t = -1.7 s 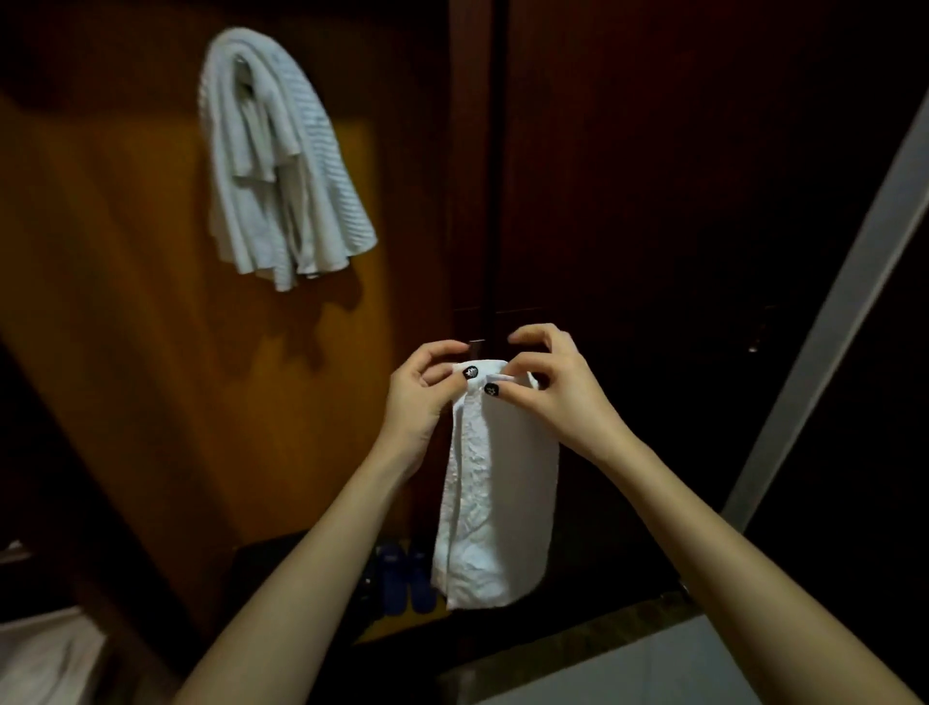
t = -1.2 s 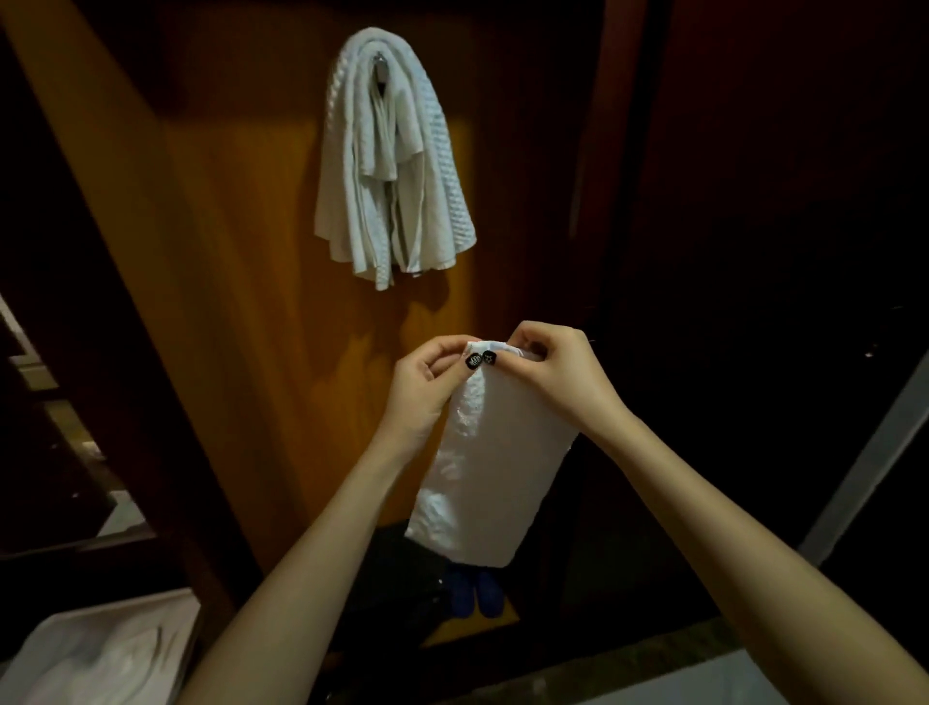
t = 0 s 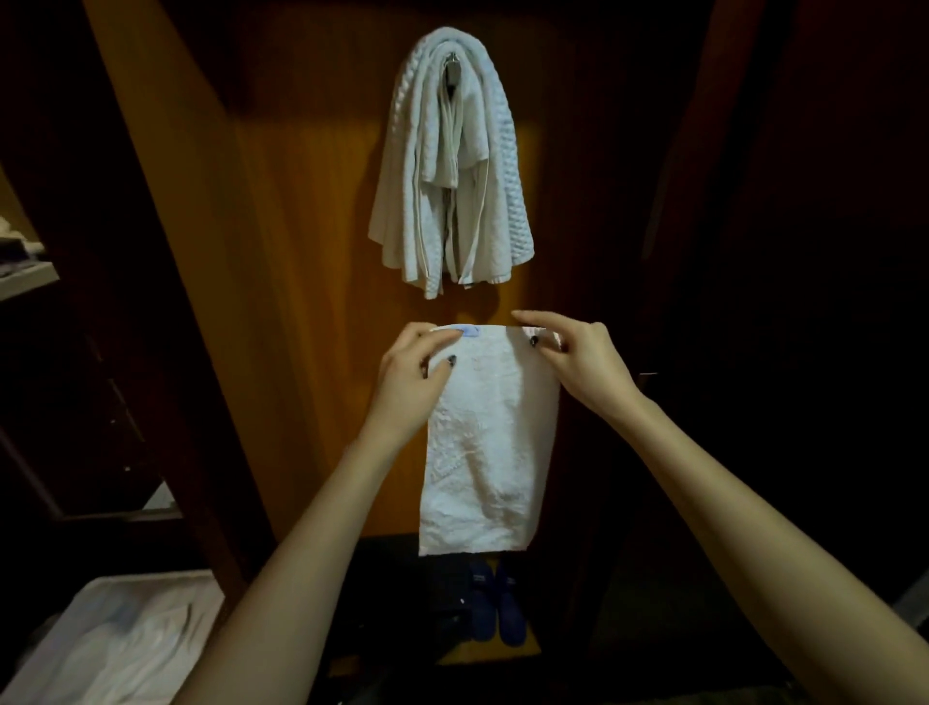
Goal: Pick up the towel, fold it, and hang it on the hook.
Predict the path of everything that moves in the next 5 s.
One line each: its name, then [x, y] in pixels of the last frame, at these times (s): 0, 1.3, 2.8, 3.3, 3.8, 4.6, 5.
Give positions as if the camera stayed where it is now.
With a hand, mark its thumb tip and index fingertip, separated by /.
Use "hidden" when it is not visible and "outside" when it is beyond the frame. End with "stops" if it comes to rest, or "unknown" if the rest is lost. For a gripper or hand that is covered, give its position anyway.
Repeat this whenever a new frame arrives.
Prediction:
small white washcloth: [488, 439] [521, 420] [514, 415] [520, 411] [552, 391] [600, 346] [596, 335]
left hand: [446, 356]/[459, 332] [514, 358]/[524, 334] [520, 347]/[507, 322] [504, 330]/[489, 319] [536, 390]/[538, 351] [587, 367]/[567, 328] [580, 365]/[555, 379]
right hand: [541, 342]/[515, 315] [538, 361]/[529, 329] [511, 309]/[523, 315] [518, 309]/[514, 264] [565, 300]/[538, 291] [629, 256]/[622, 240] [649, 266]/[640, 248]

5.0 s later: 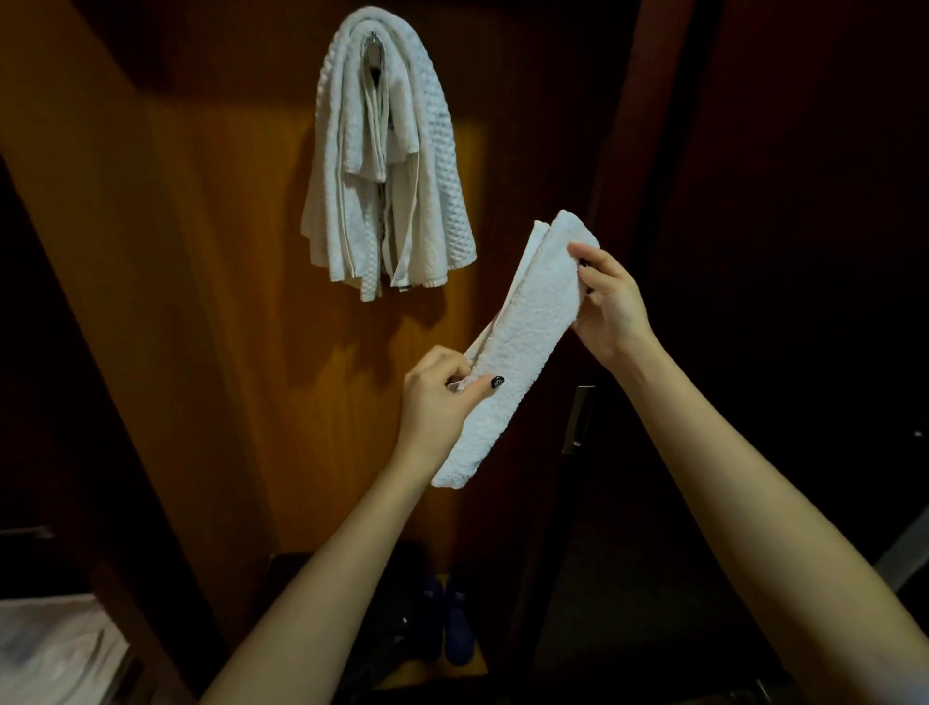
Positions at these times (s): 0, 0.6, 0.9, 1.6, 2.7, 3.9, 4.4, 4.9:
small white washcloth: [515, 346] [510, 363] [510, 359] [459, 273] outside outside [379, 3] [368, 17]
left hand: [497, 378]/[469, 393] [470, 422]/[454, 411] [443, 421]/[437, 413] [344, 299]/[361, 292] outside [278, 29]/[284, 15] unknown
right hand: [574, 273]/[564, 253] [576, 291]/[563, 264] [584, 290]/[576, 259] [559, 259]/[556, 229] outside [448, 34]/[442, 28] [466, 6]/outside [442, 91]/[449, 90]

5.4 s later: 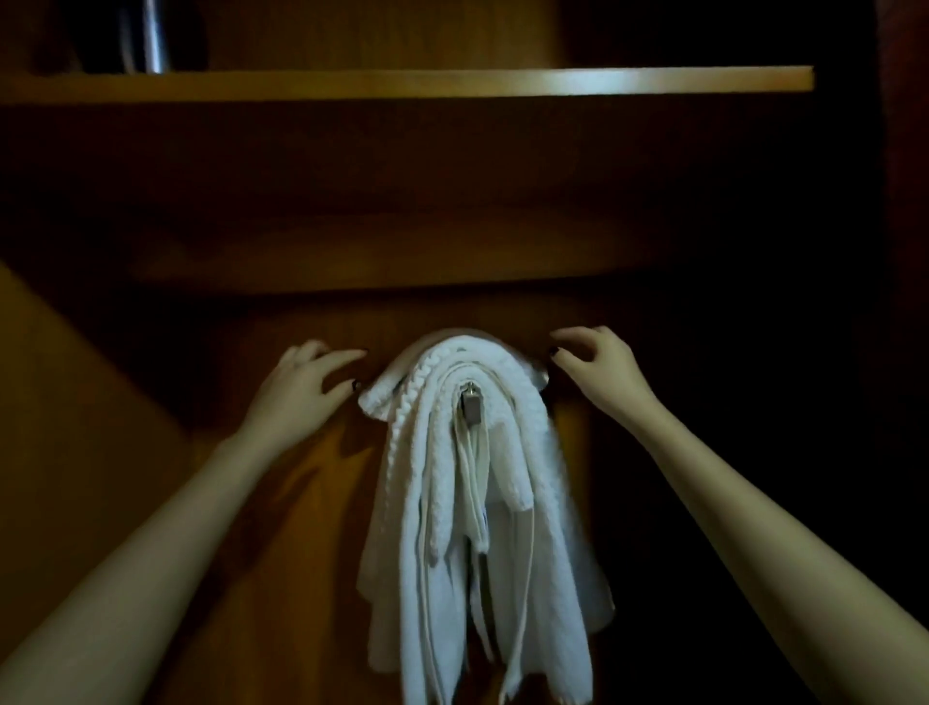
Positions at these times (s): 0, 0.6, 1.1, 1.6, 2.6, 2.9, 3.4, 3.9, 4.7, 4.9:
left hand: [350, 379]/[358, 348] outside unknown
right hand: [555, 350]/[550, 333] outside unknown

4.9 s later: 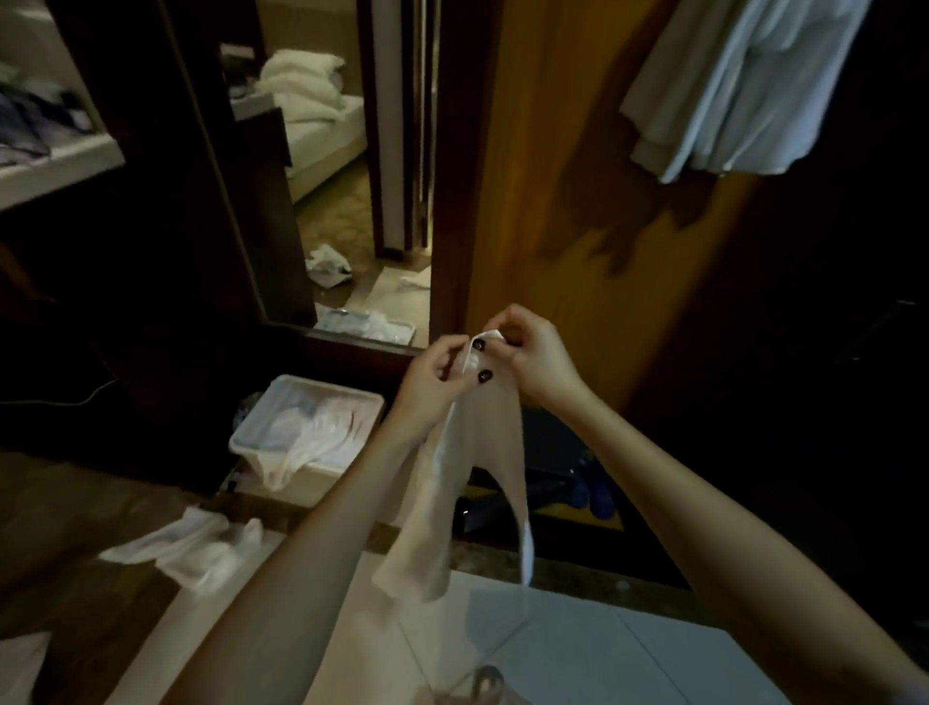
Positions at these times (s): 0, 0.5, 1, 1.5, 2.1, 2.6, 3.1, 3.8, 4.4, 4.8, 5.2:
white waffle-textured towel: [462, 451] [580, 477] [728, 501] [803, 470] [795, 437] [734, 472] [782, 478] [752, 487] [772, 470] [757, 489] [729, 476]
left hand: [487, 376]/[482, 343] [645, 312]/[619, 323] [842, 271]/[837, 288] [909, 281]/[885, 293] [866, 206]/[865, 220] [758, 296]/[749, 313] [784, 333]/[820, 328] [845, 371]/[815, 329] [799, 348]/[812, 338] [796, 330]/[815, 326] [760, 316]/[776, 311]
right hand: [480, 339]/[483, 335] [654, 346]/[655, 345] [808, 347]/[841, 321] [876, 382]/[881, 355] [868, 449]/[884, 383] [874, 389]/[865, 381] [849, 355]/[849, 362] [855, 327]/[855, 341] [895, 342]/[903, 356] [874, 396]/[887, 395] [885, 401]/[914, 408]

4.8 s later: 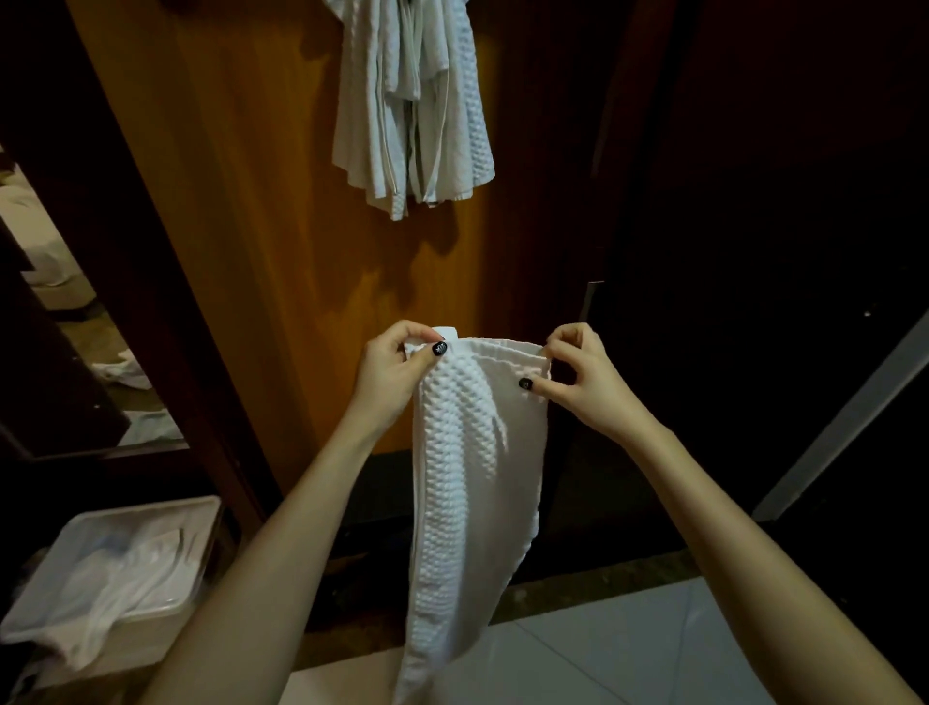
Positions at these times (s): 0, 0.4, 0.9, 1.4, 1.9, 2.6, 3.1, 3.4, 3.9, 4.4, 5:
white waffle-textured towel: [470, 494] [445, 492] [518, 464] [513, 507] [425, 481] [458, 476] [481, 497] [494, 491] [476, 495] [453, 492] [448, 479]
left hand: [440, 343]/[440, 338] [409, 338]/[408, 333] [419, 385]/[416, 370] [432, 359]/[428, 356] [368, 329]/[364, 324] [365, 325]/[365, 326] [409, 358]/[432, 360] [441, 346]/[444, 335] [463, 334]/[469, 318] [451, 347]/[456, 320] [438, 327]/[434, 292]
right hand: [522, 382]/[536, 376] [534, 382]/[553, 382] [563, 321]/[591, 337] [580, 374]/[613, 381] [532, 398]/[542, 394] [548, 335]/[563, 330] [565, 363]/[545, 337] [528, 365]/[527, 359] [479, 351]/[484, 348] [451, 327]/[462, 331] [488, 350]/[511, 346]

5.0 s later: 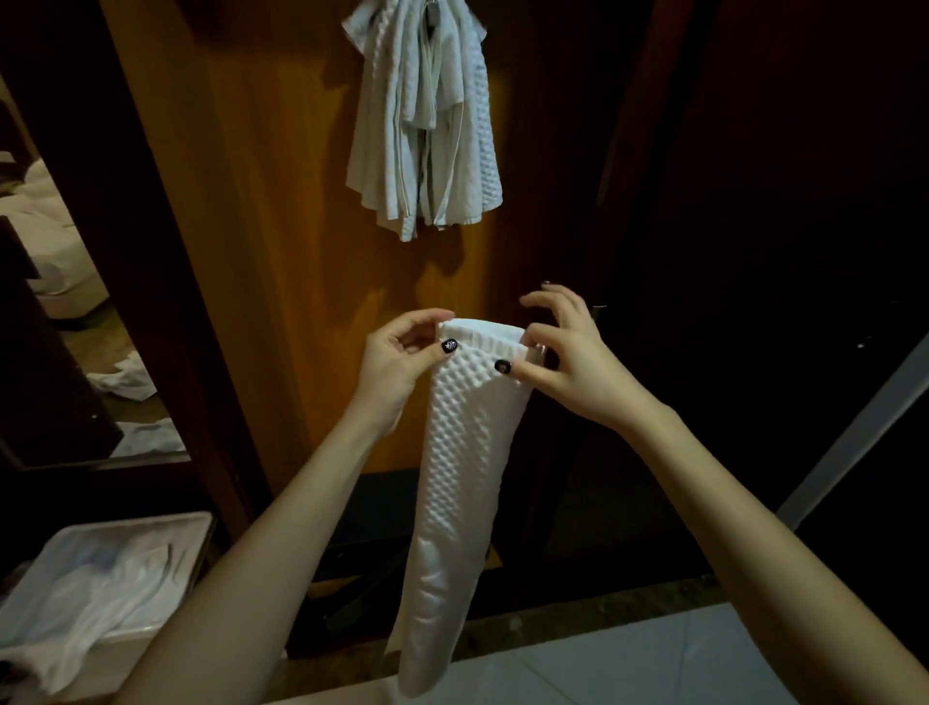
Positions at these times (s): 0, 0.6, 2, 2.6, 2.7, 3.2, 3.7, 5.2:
white waffle-textured towel: [459, 494] [433, 463] [499, 422] [515, 407] [521, 413] [511, 410] [477, 408] [405, 91]
left hand: [452, 344]/[450, 311] [407, 326]/[434, 322] [509, 297]/[499, 244] [493, 314]/[466, 230] [501, 349]/[467, 256] [497, 349]/[511, 308] [481, 331]/[481, 275] [385, 75]/[400, 31]
right hand: [501, 368]/[522, 365] [487, 330]/[510, 336] [542, 337]/[554, 280] [533, 267]/[528, 248] [546, 265]/[541, 249] [564, 299]/[573, 252] [522, 301]/[526, 256] outside

